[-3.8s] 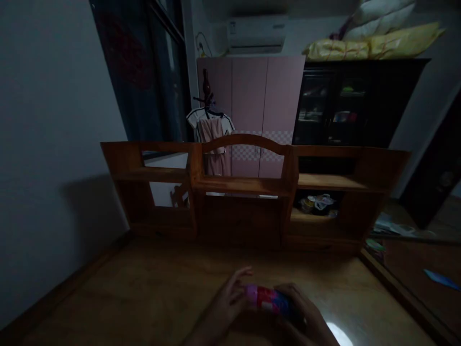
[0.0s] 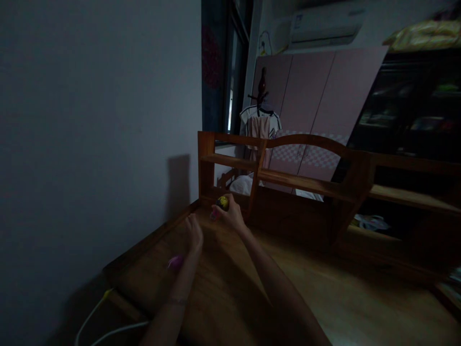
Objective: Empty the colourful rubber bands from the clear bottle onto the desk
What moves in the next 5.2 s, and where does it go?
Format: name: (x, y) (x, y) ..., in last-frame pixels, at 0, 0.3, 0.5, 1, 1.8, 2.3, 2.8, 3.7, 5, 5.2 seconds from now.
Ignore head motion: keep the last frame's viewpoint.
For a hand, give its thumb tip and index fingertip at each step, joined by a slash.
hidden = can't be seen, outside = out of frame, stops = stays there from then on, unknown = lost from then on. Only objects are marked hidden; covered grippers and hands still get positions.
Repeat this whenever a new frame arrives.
clear plastic bottle: (220, 206) (218, 202) (219, 205) (221, 198) (222, 203) (222, 200) (228, 197) (228, 199) (232, 202) (230, 197)
colourful rubber bands: (220, 205) (218, 201) (219, 205) (221, 198) (222, 203) (222, 200) (228, 199) (228, 199) (231, 201) (230, 197)
right hand: (217, 208)/(222, 199) (213, 206)/(218, 196) (215, 202)/(220, 197) (217, 196)/(222, 190) (219, 197)/(221, 198) (218, 196)/(223, 193) (226, 192)/(229, 188) (224, 196)/(227, 189) (228, 196)/(231, 192) (230, 190)/(233, 189)

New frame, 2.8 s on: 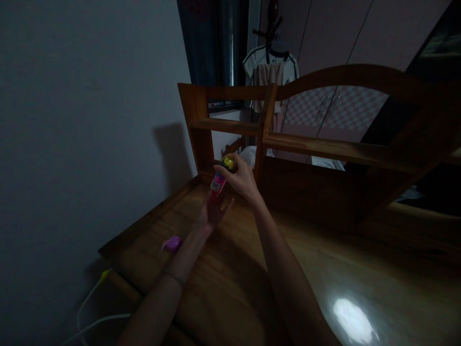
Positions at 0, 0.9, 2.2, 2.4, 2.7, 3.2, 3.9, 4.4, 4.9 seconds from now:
clear plastic bottle: (223, 173) (223, 175) (228, 179) (226, 173) (223, 175) (217, 182) (222, 176) (214, 184) (222, 178)
colourful rubber bands: (223, 175) (223, 175) (228, 177) (226, 173) (223, 175) (216, 184) (221, 179) (214, 186) (222, 178)
right hand: (218, 166)/(224, 161) (217, 172)/(221, 162) (221, 171)/(227, 166) (223, 163)/(230, 162) (220, 165)/(228, 165) (212, 177)/(219, 178) (218, 170)/(224, 167) (211, 185)/(211, 173) (218, 174)/(221, 165)

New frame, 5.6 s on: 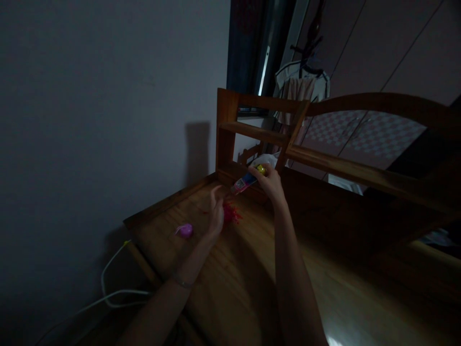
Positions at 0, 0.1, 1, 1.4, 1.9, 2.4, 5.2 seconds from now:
clear plastic bottle: (249, 178) (249, 179) (238, 186) (232, 177) (225, 180) (229, 177) (246, 175)
colourful rubber bands: (249, 178) (249, 179) (238, 186) (232, 177) (225, 180) (228, 179) (234, 220)
left hand: (224, 197)/(221, 188) (226, 201)/(223, 188) (213, 186)/(229, 185) (216, 186)/(229, 186) (213, 188)/(227, 187) (221, 190)/(229, 188) (229, 198)/(227, 194)
right hand: (252, 169)/(256, 170) (252, 169)/(255, 170) (239, 182)/(240, 183) (231, 177)/(237, 166) (222, 179)/(226, 172) (224, 176)/(228, 170) (249, 164)/(251, 166)

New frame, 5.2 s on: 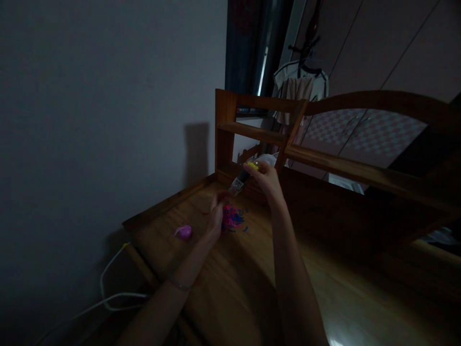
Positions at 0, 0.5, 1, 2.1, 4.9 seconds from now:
clear plastic bottle: (244, 176) (233, 180) (216, 177) (232, 185) hidden
left hand: (228, 199)/(226, 195) (212, 192)/(222, 192) (209, 193)/(219, 186) (221, 191)/(230, 188) (227, 200)/(225, 198)
right hand: (247, 165)/(249, 166) (233, 174)/(236, 172) (214, 185)/(213, 164) (229, 177)/(232, 175) unknown

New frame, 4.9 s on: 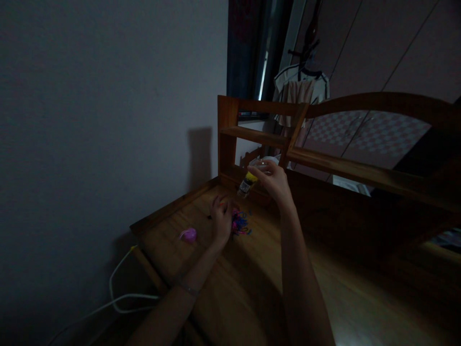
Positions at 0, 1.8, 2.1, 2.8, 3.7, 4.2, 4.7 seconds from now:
clear plastic bottle: hidden (230, 183) (233, 184) (237, 181) (243, 181) (250, 182) (247, 177)

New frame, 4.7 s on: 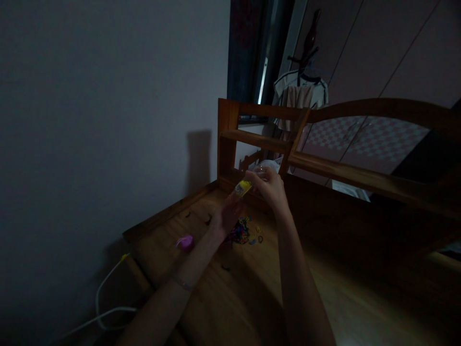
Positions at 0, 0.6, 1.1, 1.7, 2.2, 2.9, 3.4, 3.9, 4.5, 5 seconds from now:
clear plastic bottle: (248, 183) (233, 188) (236, 184) (244, 185) (243, 193) (247, 183) (239, 187) (246, 183) (251, 184) hidden
right hand: (250, 174)/(253, 173) (229, 187)/(232, 179) (233, 184)/(234, 176) (242, 181)/(244, 175) (241, 185)/(245, 182) (253, 173)/(253, 175) (240, 181)/(241, 181) (245, 179)/(247, 173) (251, 175)/(253, 171) unknown

